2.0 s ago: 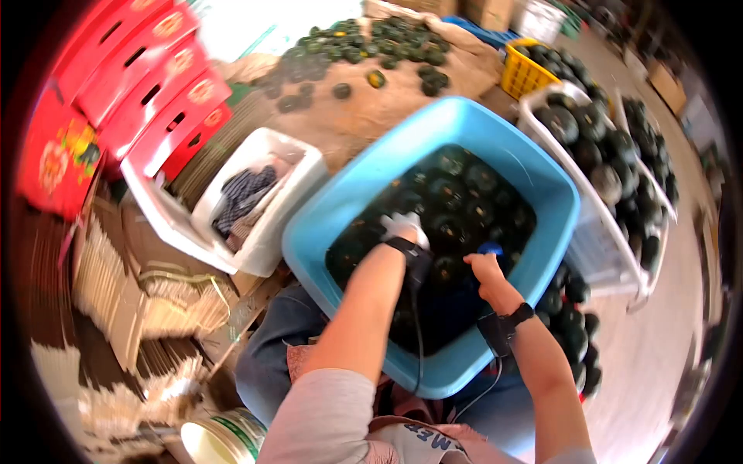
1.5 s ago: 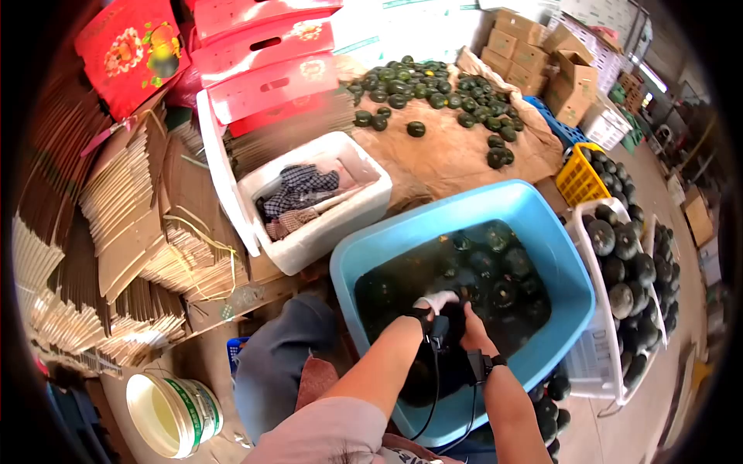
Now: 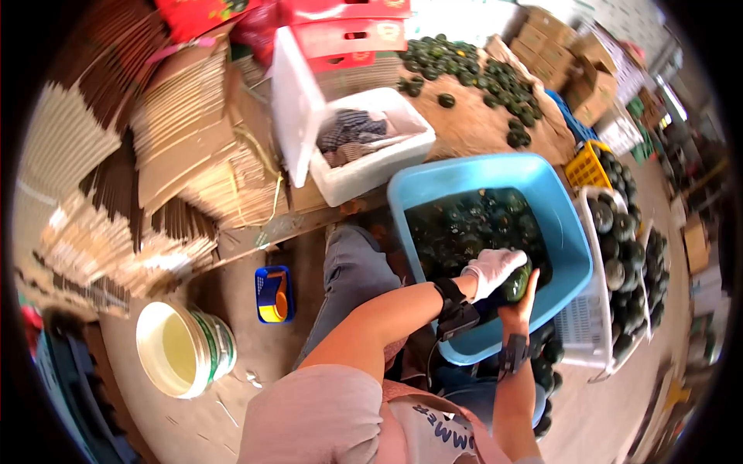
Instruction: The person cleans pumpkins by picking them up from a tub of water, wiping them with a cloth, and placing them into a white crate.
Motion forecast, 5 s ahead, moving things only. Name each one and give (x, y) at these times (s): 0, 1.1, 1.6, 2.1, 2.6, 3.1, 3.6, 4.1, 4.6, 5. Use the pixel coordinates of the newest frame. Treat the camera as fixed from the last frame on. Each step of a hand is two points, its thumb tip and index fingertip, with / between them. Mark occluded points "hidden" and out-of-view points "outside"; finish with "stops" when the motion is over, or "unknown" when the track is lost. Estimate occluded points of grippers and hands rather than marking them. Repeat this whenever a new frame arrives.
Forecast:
blue cloth: (492, 302) (479, 320) (483, 322) (498, 293) (467, 283) (502, 257) (507, 307) (517, 267) (540, 290) (514, 303)
dark green pumpkin: (514, 278) (505, 283) (505, 289) (504, 139) hidden hidden hidden hidden hidden hidden
dark green pumpkin: hidden hidden hidden hidden (461, 248) (498, 263) (525, 279) (499, 276) (526, 290) (521, 280)
left hand: (518, 255)/(518, 252) (505, 304)/(514, 257) (506, 306)/(513, 264) (499, 166)/(498, 168) (467, 253)/(457, 229) (506, 273)/(505, 253) (532, 286)/(525, 257) (516, 264)/(510, 260) (531, 285)/(537, 265) (522, 277)/(522, 260)
right hand: (536, 268)/(514, 256) (523, 285)/(496, 277) (526, 282)/(503, 276) (510, 281)/(506, 282) (481, 263)/(475, 272) (515, 250)/(500, 256) (546, 281)/(519, 266) (520, 270)/(508, 261) (539, 284)/(530, 273) (546, 287)/(531, 269)

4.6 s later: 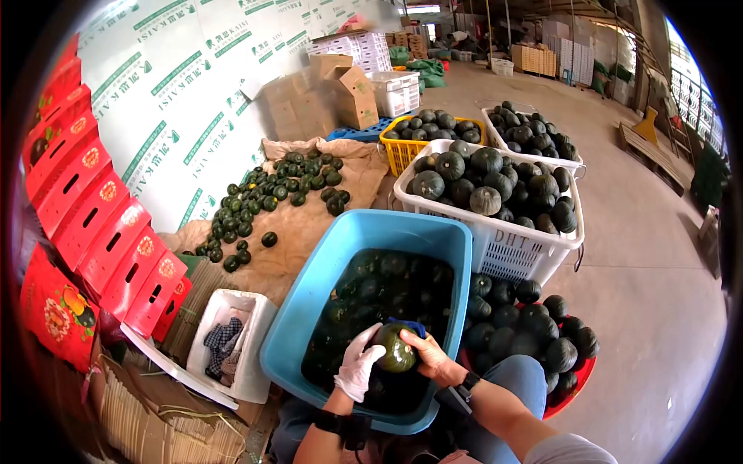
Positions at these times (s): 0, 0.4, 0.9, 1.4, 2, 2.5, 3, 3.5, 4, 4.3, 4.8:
blue cloth: (410, 328) (396, 364) (403, 372) (404, 382) (397, 362) (388, 326) (361, 324) (374, 320) (406, 325) (399, 329) (380, 329)
dark green pumpkin: (395, 347) (385, 344) (384, 339) (390, 349) (287, 286) hidden hidden hidden hidden hidden hidden
dark green pumpkin: hidden hidden hidden hidden hidden (350, 327) (357, 334) (386, 349) (388, 336) (375, 343) (374, 345)
left hand: (387, 345)/(381, 322) (381, 344)/(373, 327) (393, 342)/(379, 327) (403, 356)/(385, 334) (286, 293)/(301, 291) (373, 338)/(352, 329) (349, 312)/(364, 317) (383, 324)/(378, 319) (390, 335)/(367, 307) (355, 331)/(371, 324) (359, 319)/(365, 326)
right hand: (399, 332)/(391, 327) (405, 327)/(386, 326) (410, 318)/(397, 323) (402, 320)/(390, 333) (395, 349)/(393, 346) (381, 334)/(390, 333) (361, 320)/(362, 326) (388, 303)/(372, 318) (391, 320)/(382, 325) (393, 327)/(387, 326) (380, 341)/(374, 333)

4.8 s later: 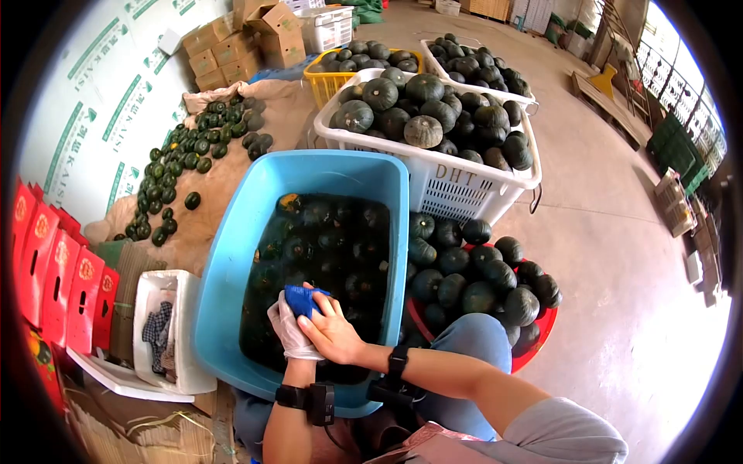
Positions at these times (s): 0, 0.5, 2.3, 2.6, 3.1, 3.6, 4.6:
blue cloth: (304, 300) (305, 298) (333, 315) (341, 290) (315, 272) (295, 305) (346, 338)
dark green pumpkin: (302, 319) (334, 320) (168, 214) (174, 206) hidden hidden hidden
dark green pumpkin: hidden hidden hidden (293, 278) (310, 288) (304, 325) (321, 303)
left hand: (280, 289)/(289, 295) (353, 329)/(316, 288) (240, 247)/(232, 242) (312, 298)/(301, 272) (305, 273)/(311, 272) (278, 290)/(307, 286) (322, 305)/(314, 286)
right hand: (305, 317)/(299, 306) (326, 265)/(315, 299) (328, 293)/(329, 273) (333, 285)/(342, 266) (305, 255)/(300, 271) (302, 318)/(291, 302) (337, 269)/(323, 281)

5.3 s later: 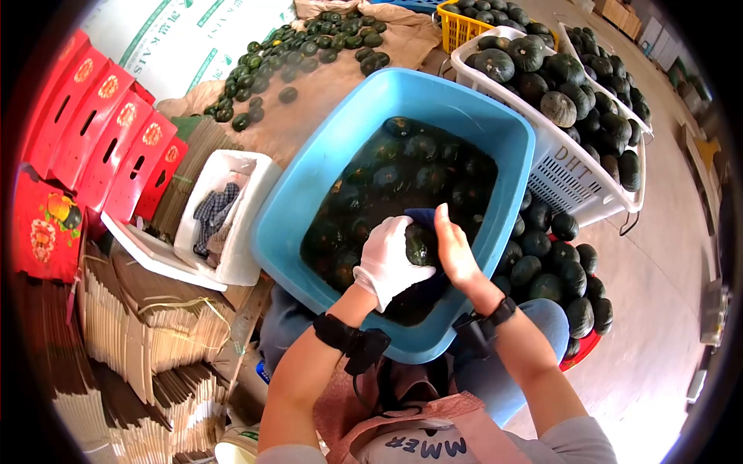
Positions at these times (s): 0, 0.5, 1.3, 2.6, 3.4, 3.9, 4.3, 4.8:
blue cloth: (421, 217) (442, 247) (438, 259) (414, 268) (414, 220) (418, 217) (436, 222) (412, 227)
dark green pumpkin: (416, 245) (418, 227) (411, 241) (298, 102) hidden hidden hidden hidden
dark green pumpkin: hidden hidden hidden hidden (373, 206) (401, 256) (414, 254) (406, 251)
left hand: (429, 257)/(412, 220) (396, 218)/(397, 197) (408, 229)/(400, 205) (314, 127)/(323, 123) (384, 196)/(367, 186) (391, 220)/(411, 224) (413, 234)/(409, 219) (378, 202)/(412, 203)
right hand: (430, 212)/(414, 215) (456, 208)/(435, 203) (454, 198)/(408, 215) (425, 243)/(418, 235) (410, 196)/(415, 210) (414, 226)/(402, 220) (431, 213)/(410, 228) (408, 248)/(400, 212)

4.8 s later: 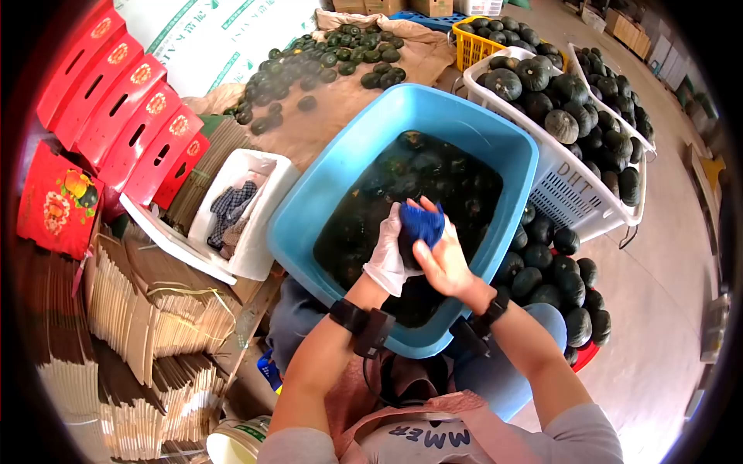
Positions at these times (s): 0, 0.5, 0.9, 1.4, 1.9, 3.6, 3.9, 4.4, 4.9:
blue cloth: (421, 224) (445, 221) (467, 202) (451, 258) (458, 213) (461, 212) (461, 206) (449, 275) (433, 268)
dark green pumpkin: (414, 246) (422, 231) (437, 220) (440, 225) (418, 222) (428, 235) (435, 245) (441, 237) (367, 226)
left hand: (392, 201)/(422, 204) (389, 213)/(418, 201) (440, 232)/(414, 195) (440, 225)/(425, 205) (409, 203)/(420, 199) (439, 226)/(422, 210) (447, 238)/(429, 217) (439, 241)/(430, 212) (370, 230)/(369, 215)
right hand: (416, 242)/(411, 210) (459, 196)/(427, 197) (470, 193)/(444, 198) (467, 191)/(450, 201) (442, 219)/(435, 205) (454, 208)/(446, 217) (468, 193)/(447, 212) (475, 211)/(441, 213) (424, 253)/(421, 247)

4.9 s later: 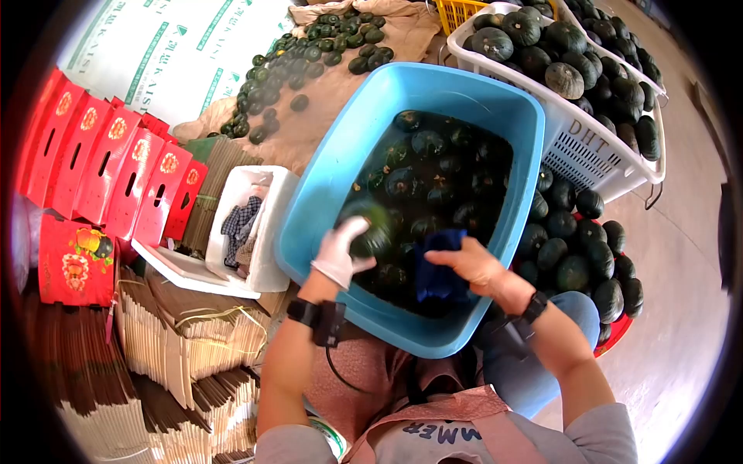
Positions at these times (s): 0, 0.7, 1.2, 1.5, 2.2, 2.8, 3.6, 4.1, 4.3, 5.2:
blue cloth: (441, 264) (430, 209) (413, 213) (430, 207) (443, 236) (459, 231) (462, 216) (455, 236) (474, 236) (444, 234)
dark green pumpkin: hidden (380, 202) (397, 207) (422, 235) (425, 230) (429, 223) (452, 226) (427, 214) (448, 226) (270, 90)
left hand: (368, 234)/(367, 217) (395, 201)/(377, 204) (376, 175)/(403, 183) (406, 193)/(427, 196) (428, 211)/(414, 205) (442, 233)/(416, 189) (431, 211)/(432, 196) (407, 209)/(425, 189) (447, 233)/(444, 210) (359, 184)/(350, 192)
right hand: (429, 251)/(426, 244) (425, 209)/(438, 207) (405, 228)/(412, 203) (431, 199)/(415, 189) (444, 207)/(429, 213) (440, 186)/(434, 200) (476, 177)/(444, 183) (462, 178)/(433, 188) (470, 179)/(447, 195) (442, 216)/(439, 207)

